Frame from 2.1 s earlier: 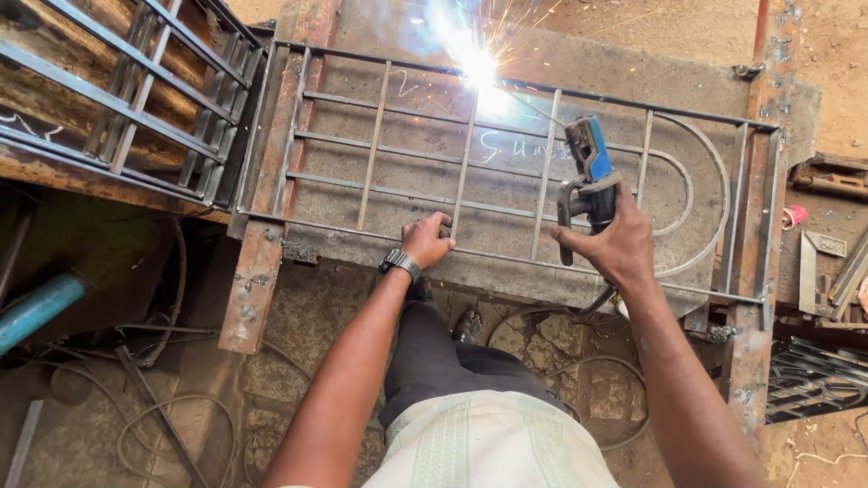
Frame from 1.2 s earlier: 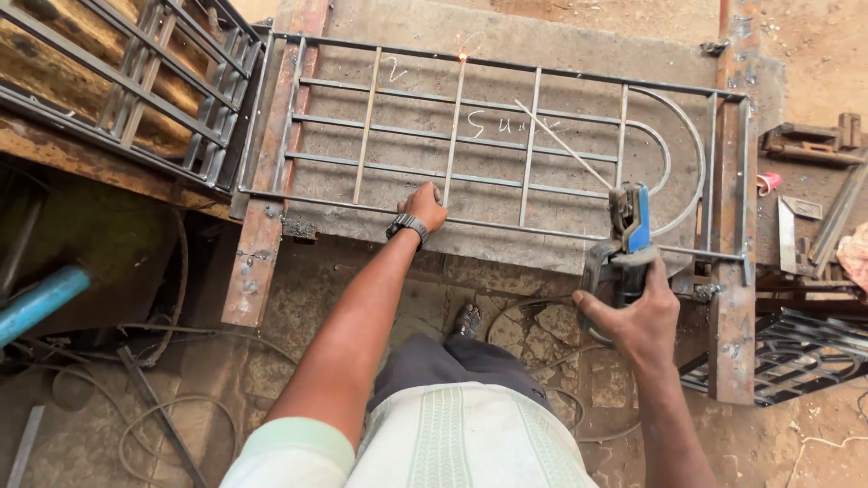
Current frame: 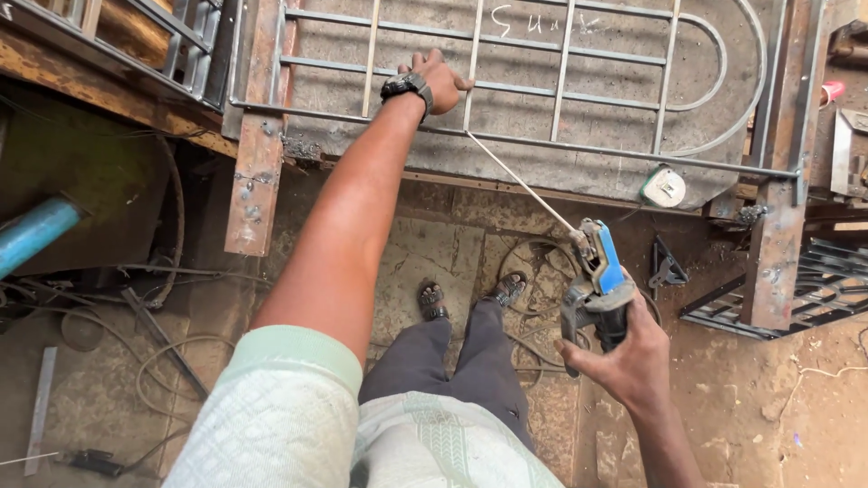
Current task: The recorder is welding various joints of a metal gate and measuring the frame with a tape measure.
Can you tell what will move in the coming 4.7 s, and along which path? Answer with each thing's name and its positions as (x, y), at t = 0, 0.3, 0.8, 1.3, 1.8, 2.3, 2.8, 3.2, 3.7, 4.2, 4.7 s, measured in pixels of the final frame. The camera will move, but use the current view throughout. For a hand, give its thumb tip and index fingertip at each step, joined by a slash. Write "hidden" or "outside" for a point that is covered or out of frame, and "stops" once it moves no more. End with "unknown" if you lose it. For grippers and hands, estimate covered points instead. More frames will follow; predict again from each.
blue and black welding electrode holder: (601, 278) (595, 270) (595, 268) (598, 267) (600, 269) (607, 271) (596, 277) (595, 275) (859, 304) outside (761, 281)
short steel crossbar: (563, 65) (563, 65) (563, 65) (563, 65) (563, 65) (563, 65) (563, 65) (563, 65) (563, 65) (563, 65) (573, 19)
left hand: (451, 89)/(471, 85) (467, 79)/(451, 75) (479, 57)/(455, 58) (448, 105)/(471, 50) (427, 59)/(428, 60) (332, 198)/(306, 189) (357, 222)/(327, 208) (362, 226)/(334, 211) (373, 235)/(344, 219) (540, 172)/(527, 144) (578, 96)/(544, 69)
right hand: (561, 342)/(616, 269) (557, 332)/(615, 258) (554, 328)/(608, 257) (557, 326)/(611, 256) (557, 329)/(607, 266) (563, 329)/(610, 275) (555, 338)/(598, 283) (553, 334)/(601, 272) outside outside (773, 262)/(764, 258)

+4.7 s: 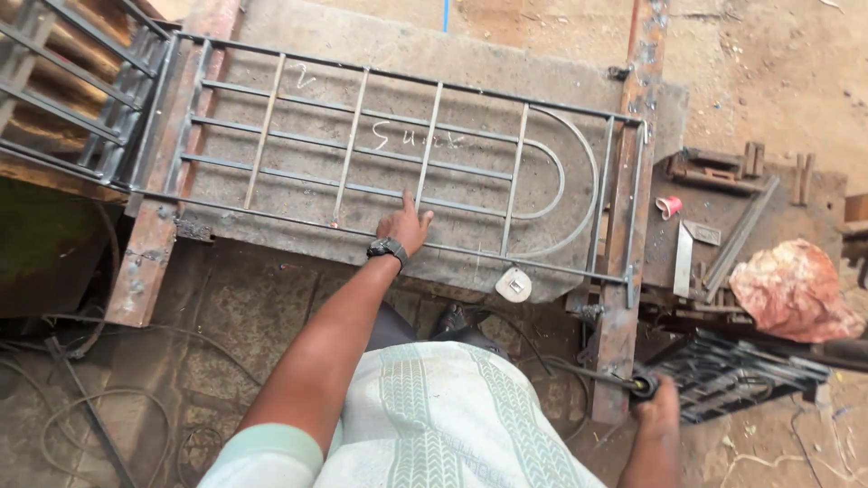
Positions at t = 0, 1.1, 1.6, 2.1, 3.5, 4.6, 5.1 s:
white and green tape measure: (513, 285) (514, 285) (510, 224) (692, 258) (538, 98) stops
short steel crossbar: (429, 146) (447, 153) stops
left hand: (429, 212)/(401, 187) (439, 211)/(430, 187) stops
right hand: (656, 368)/(649, 363) (499, 294)/(522, 284) (505, 238)/(497, 213) (687, 263)/(670, 249) (515, 111)/(520, 104) stops

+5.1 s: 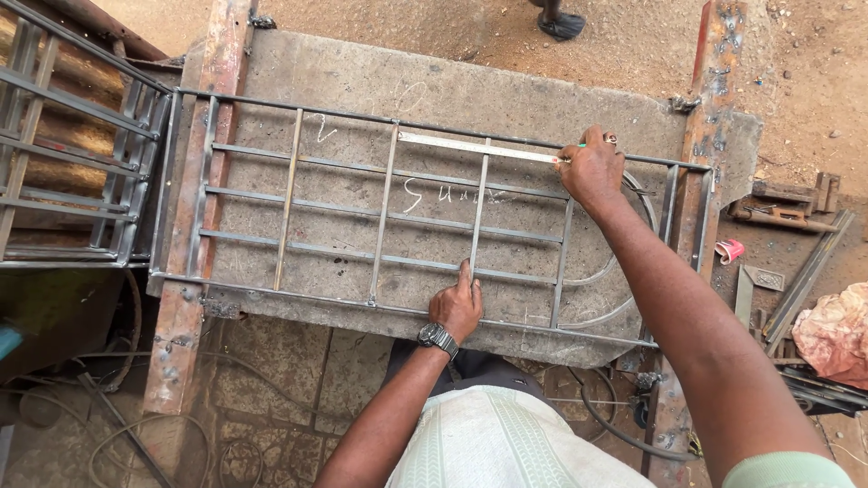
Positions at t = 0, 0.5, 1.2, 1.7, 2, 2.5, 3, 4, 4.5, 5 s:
blue and black welding electrode holder: hidden hidden hidden hidden hidden hidden hidden hidden (672, 414) outside
white and green tape measure: (580, 153) (590, 173) (548, 270) (547, 273) (547, 273) (561, 292) (719, 346) (703, 331) stops
short steel crossbar: (479, 217) (479, 210) (471, 203) (469, 206) (469, 204) (467, 209) (465, 195) (460, 203) stops
left hand: (476, 283)/(466, 257) (474, 281)/(463, 256) (467, 273)/(460, 259) (466, 272)/(459, 259) (466, 273)/(458, 257) (466, 276)/(454, 257) (463, 267)/(451, 243) stops
right hand: (556, 167)/(561, 158) (563, 184)/(571, 175) (528, 271)/(534, 263) (530, 274)/(534, 263) (528, 274)/(534, 264) (539, 295)/(545, 279) (725, 319)/(722, 316) (710, 377)/(716, 389) (674, 400)/(670, 392) outside

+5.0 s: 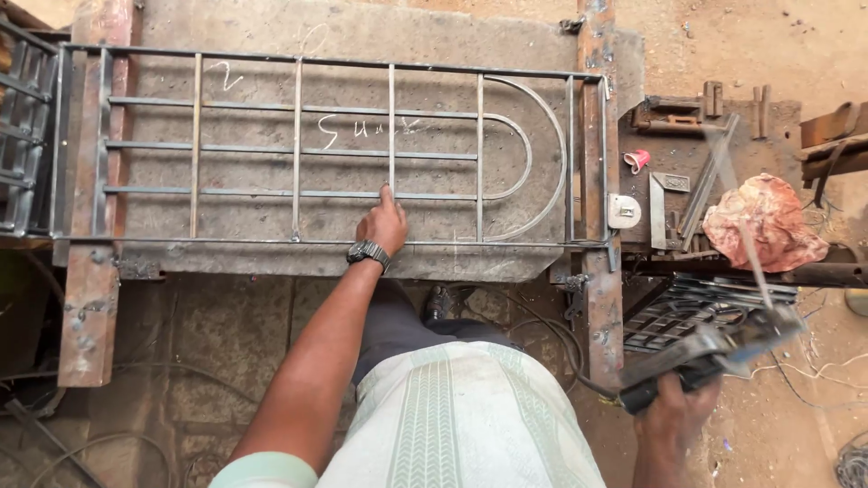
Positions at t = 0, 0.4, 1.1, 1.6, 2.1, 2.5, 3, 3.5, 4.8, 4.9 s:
blue and black welding electrode holder: (705, 359) (615, 202) (500, 153) (498, 154) (497, 156) (497, 156) (497, 158) (498, 157) (602, 291) (601, 300)
right hand: (660, 368)/(691, 351) (604, 230)/(612, 205) (469, 211)/(507, 167) (469, 209)/(508, 168) (468, 211)/(504, 172) (471, 210)/(505, 169) (471, 211)/(503, 172) (473, 209)/(504, 172) (552, 325)/(596, 295) (553, 333)/(596, 302)

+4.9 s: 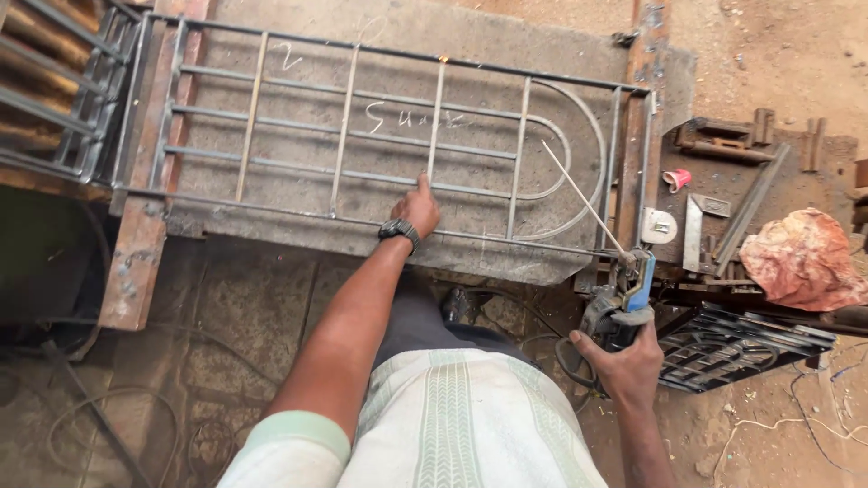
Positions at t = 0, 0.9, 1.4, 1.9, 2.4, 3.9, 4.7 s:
blue and black welding electrode holder: (628, 305) (567, 345) (557, 340) stops
right hand: (575, 332)/(622, 307) (549, 405)/(575, 347) (539, 402)/(567, 327) (536, 399)/(565, 331) (539, 399)/(564, 333) (538, 397)/(564, 338) (540, 398)/(566, 330)

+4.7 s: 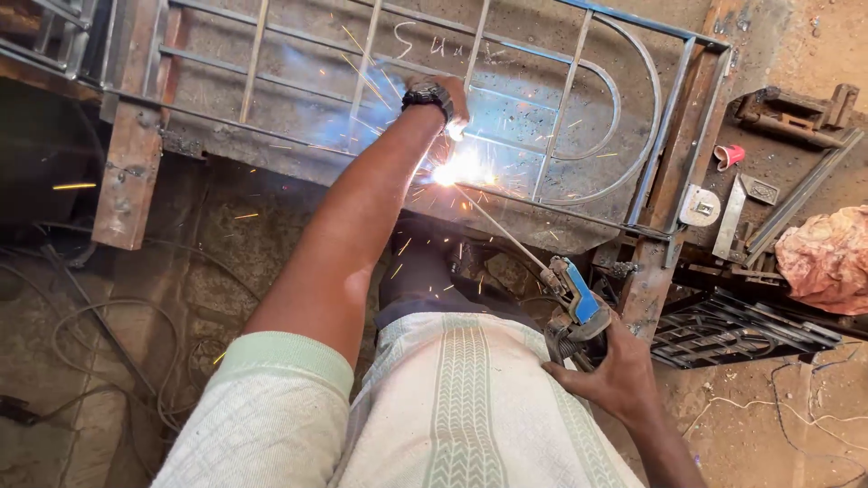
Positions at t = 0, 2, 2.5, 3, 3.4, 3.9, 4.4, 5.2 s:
blue and black welding electrode holder: (576, 309) outside stops
white and green tape measure: (700, 206) (700, 206) (645, 170) (453, 145) (270, 124) (500, 59) outside outside
short steel crossbar: (469, 75) (453, 34) stops
short rusty steel crossbar: (255, 47) (255, 47) (255, 47) (255, 47) (255, 47) (274, 9) (287, 21) (301, 28)
right hand: (547, 369)/(585, 303) (618, 37)/(625, 19) (616, 167)/(645, 162) (451, 159)/(466, 136) (288, 151)/(282, 110) (504, 79)/(519, 65) outside outside

